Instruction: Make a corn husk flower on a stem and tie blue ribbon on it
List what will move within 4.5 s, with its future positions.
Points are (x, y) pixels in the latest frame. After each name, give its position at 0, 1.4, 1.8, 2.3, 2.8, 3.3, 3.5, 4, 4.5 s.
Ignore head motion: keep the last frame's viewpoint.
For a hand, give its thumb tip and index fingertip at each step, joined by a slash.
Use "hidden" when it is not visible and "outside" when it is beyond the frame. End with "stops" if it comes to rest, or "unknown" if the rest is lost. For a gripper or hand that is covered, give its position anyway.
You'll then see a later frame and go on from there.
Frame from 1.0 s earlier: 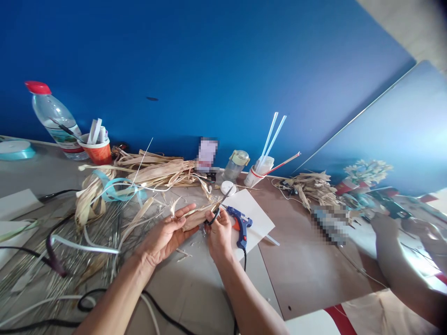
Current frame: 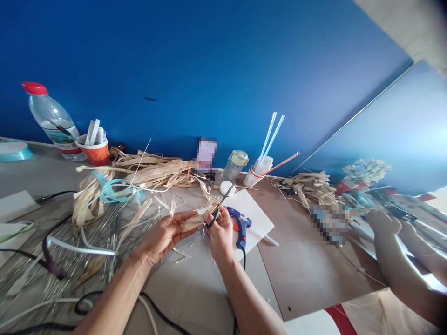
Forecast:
black-handled scissors: (219, 207) (197, 230) (198, 230) (199, 230) (202, 233) (202, 232) (202, 230) (202, 232) (203, 236)
piece of corn husk: (193, 221) (180, 217) (180, 217) (180, 217) (181, 221) stops
left hand: (191, 225)/(198, 213) (178, 219)/(183, 207) (177, 219)/(183, 207) (177, 220)/(183, 207) (177, 223)/(185, 212) (177, 225)/(186, 214) (179, 223)/(186, 211) (179, 223)/(186, 213) (179, 226)/(185, 216)
right hand: (207, 213)/(212, 207) (196, 236)/(192, 232) (198, 237)/(192, 230) (200, 236)/(195, 234) (203, 242)/(198, 237) (201, 243)/(196, 237) (199, 238)/(195, 232) (200, 241)/(195, 234) (200, 245)/(196, 239)

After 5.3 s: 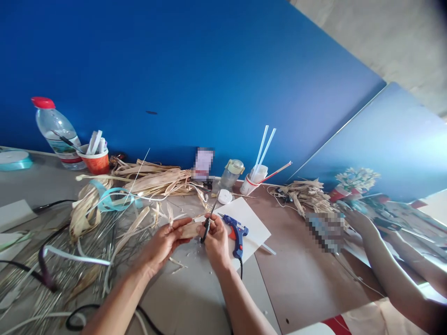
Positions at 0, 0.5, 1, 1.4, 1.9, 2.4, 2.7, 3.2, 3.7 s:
black-handled scissors: (208, 221) (204, 225) (191, 229) (184, 242) stops
piece of corn husk: (191, 229) (177, 231) (184, 229) (185, 231) (193, 224) (188, 228) (186, 229) (187, 226) (194, 225)
left hand: (189, 228)/(192, 220) (178, 217)/(178, 214) (179, 220)/(183, 211) (178, 220)/(183, 211) (181, 220)/(183, 221) (190, 226)/(183, 233) (185, 223)/(177, 232) (184, 220)/(175, 232) (183, 220)/(186, 225)
right hand: (199, 227)/(205, 217) (200, 225)/(202, 217) (198, 236)/(197, 224) (198, 228)/(190, 224) (192, 219)/(194, 227) (188, 221)/(189, 229) (190, 221)/(193, 229) (190, 222)/(194, 232) (203, 214)/(204, 223)

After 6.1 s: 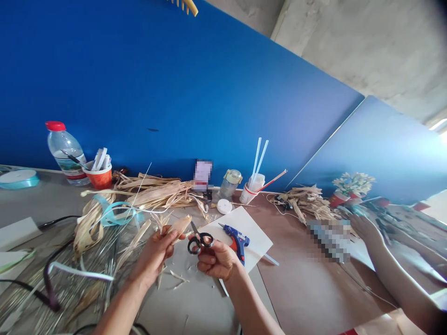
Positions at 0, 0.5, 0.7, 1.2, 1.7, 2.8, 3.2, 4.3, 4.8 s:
black-handled scissors: (198, 239) (206, 236) (207, 237) (203, 244) (200, 246) (198, 247) (208, 230) (206, 234) (204, 237)
piece of corn husk: (180, 226) (180, 228) (180, 229) (181, 231) (179, 232) (178, 232) (186, 240) (184, 233) (179, 230)
right hand: (205, 241)/(195, 239) (201, 234)/(196, 230) (202, 238)/(197, 237) (196, 250)/(192, 248) (195, 254)/(191, 249) (195, 254)/(190, 250) (200, 243)/(201, 228) (195, 239)/(202, 230) (194, 243)/(200, 231)

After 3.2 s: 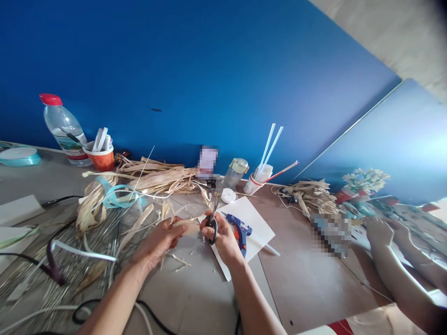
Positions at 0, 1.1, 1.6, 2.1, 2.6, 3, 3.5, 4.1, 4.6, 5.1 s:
black-handled scissors: (212, 219) (210, 222) (208, 225) (206, 223) (212, 219) (211, 220) (211, 223) (207, 223) (210, 223) (202, 240)
piece of corn husk: (188, 226) (186, 220) (181, 217) (190, 224) (193, 228) (193, 226) (185, 217) (193, 227) (190, 222) (175, 211)
left hand: (188, 224)/(184, 228) (191, 221)/(184, 233) (187, 219)/(185, 228) (193, 227)/(191, 235) (195, 227)/(193, 236) (198, 228)/(197, 235) (185, 216)/(182, 224) (195, 229)/(190, 233) (192, 221)/(187, 225) (175, 210)/(175, 217)
right hand: (202, 230)/(204, 216) (198, 226)/(205, 218) (197, 230)/(202, 219) (195, 230)/(201, 220) (203, 223)/(208, 214) (201, 226)/(207, 216) (201, 230)/(204, 218) (198, 233)/(203, 217) (200, 227)/(206, 217) (195, 243)/(193, 234)

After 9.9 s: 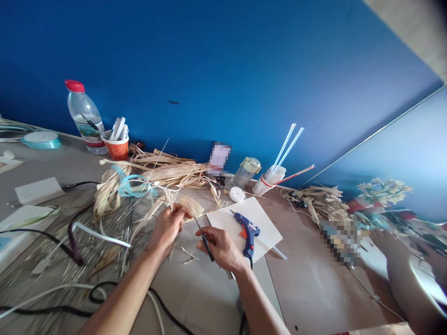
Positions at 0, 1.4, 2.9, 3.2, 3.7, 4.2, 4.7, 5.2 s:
piece of corn husk: (190, 207) (189, 207) hidden (196, 211) (195, 211) (192, 214) stops
right hand: (197, 244)/(195, 240) (196, 246)/(193, 243) (197, 243)/(193, 238) (197, 243)/(192, 238) (197, 243)/(194, 240) (202, 235)/(197, 230) (203, 237)/(205, 225) (208, 224)/(204, 216)

